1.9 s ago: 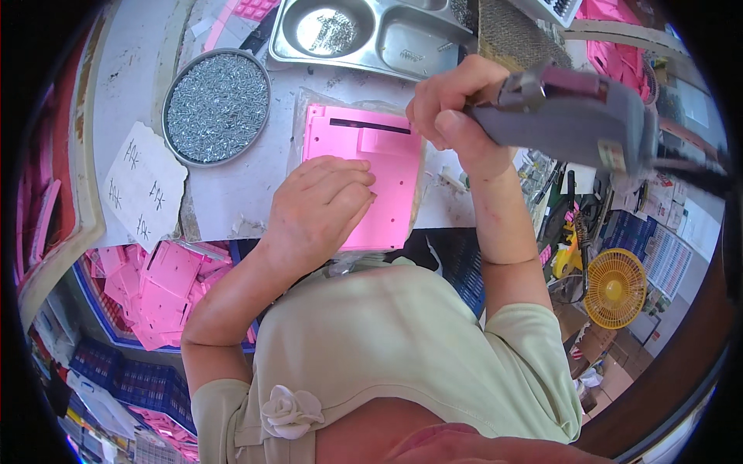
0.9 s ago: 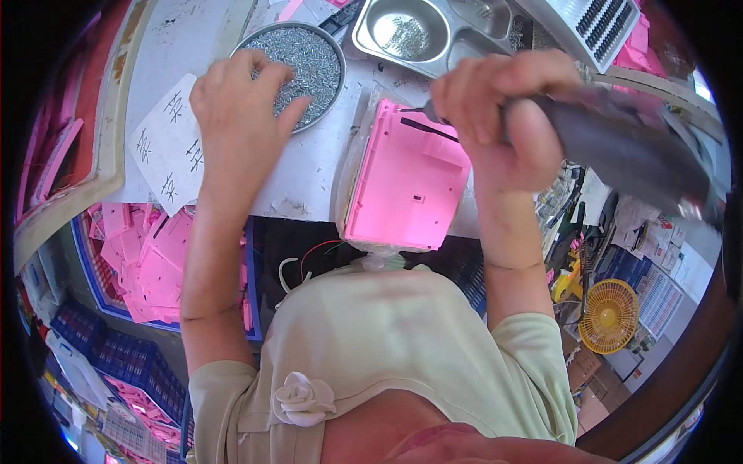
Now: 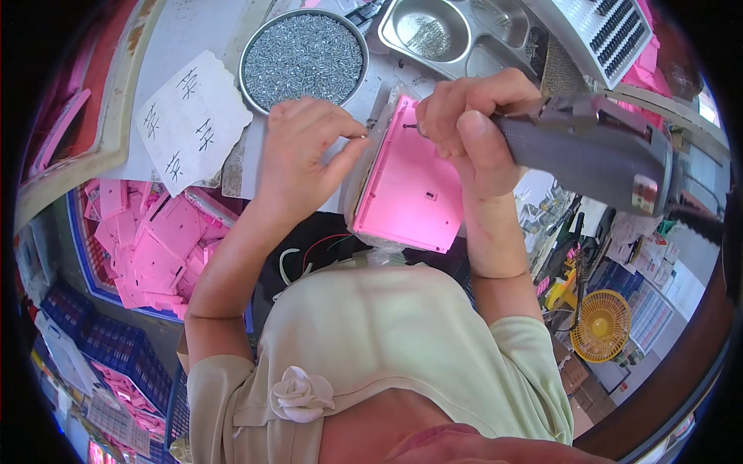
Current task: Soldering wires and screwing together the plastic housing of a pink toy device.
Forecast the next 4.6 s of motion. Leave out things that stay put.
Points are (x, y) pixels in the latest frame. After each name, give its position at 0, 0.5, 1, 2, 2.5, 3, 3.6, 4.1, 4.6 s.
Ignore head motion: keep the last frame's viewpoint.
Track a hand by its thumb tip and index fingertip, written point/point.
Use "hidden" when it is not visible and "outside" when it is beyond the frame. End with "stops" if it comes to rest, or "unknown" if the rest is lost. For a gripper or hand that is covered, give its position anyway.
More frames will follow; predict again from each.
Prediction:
gray electric screwdriver: (569, 145) (576, 144) (584, 184) (525, 248) (566, 270) (550, 286) (486, 291) (587, 220) (576, 202)
closed pink toy housing: (413, 177) (413, 177) (413, 177) (413, 177) (413, 177) (413, 177) (429, 175) stops
left hand: (360, 141)/(359, 135) (390, 171)/(394, 162) (395, 184)/(396, 176) (305, 78)/(287, 78) (367, 209)/(362, 200) (372, 235)/(383, 216) (347, 224)/(389, 197) (428, 194)/(448, 161) (425, 195)/(446, 163)
right hand: (465, 117)/(466, 115) (473, 124)/(465, 100) (490, 170)/(477, 123) (381, 255)/(401, 226) (500, 342)/(484, 272) (474, 351)/(471, 294) (386, 297)/(401, 278) (556, 212)/(559, 195) (556, 206)/(554, 188)

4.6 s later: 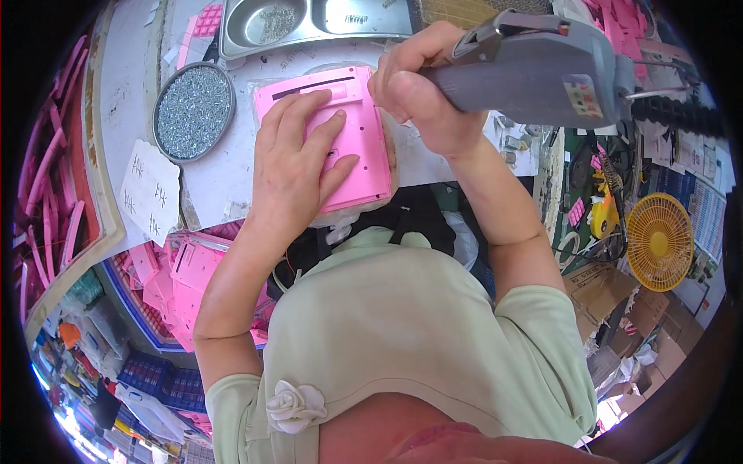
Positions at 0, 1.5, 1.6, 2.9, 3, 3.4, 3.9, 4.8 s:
gray electric screwdriver: (517, 79) (557, 27) (554, 22) hidden hidden outside stops
open pink toy housing with circuit board and wires: hidden hidden hidden (310, 152) (310, 150) (311, 145) (314, 148) (323, 143)
left hand: (345, 158)/(338, 118) (68, 88)/(81, 81) unknown
right hand: (422, 85)/(417, 67) (511, 54)/outside (503, 52)/outside (368, 120)/(365, 96) (365, 118)/(361, 93) (385, 254)/(353, 217) (325, 229)/(311, 198) outside

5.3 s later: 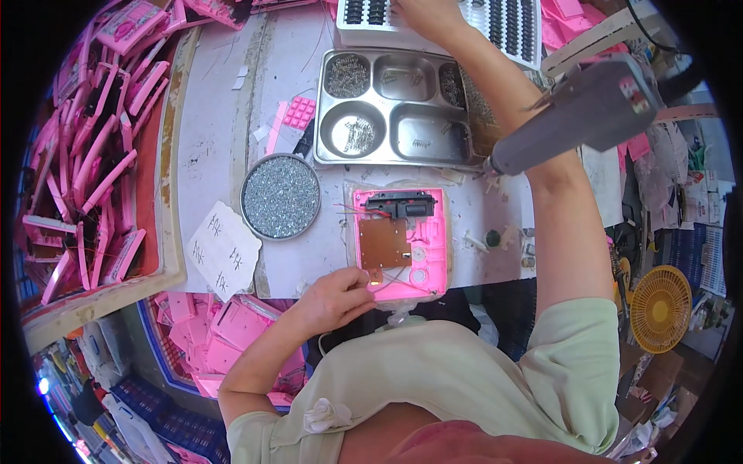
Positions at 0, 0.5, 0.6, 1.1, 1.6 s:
small round black speaker: hidden (449, 243) (422, 273) stops
left hand: (371, 307)/(369, 298) (369, 304)/(369, 294) (368, 303)/(366, 293) (367, 302)/(365, 292) (367, 281)/(373, 270)
right hand: (399, 6)/(402, 3) (455, 246)/(456, 234) (431, 277)/(434, 266) (426, 280)/(430, 269) (514, 192)/(519, 180)

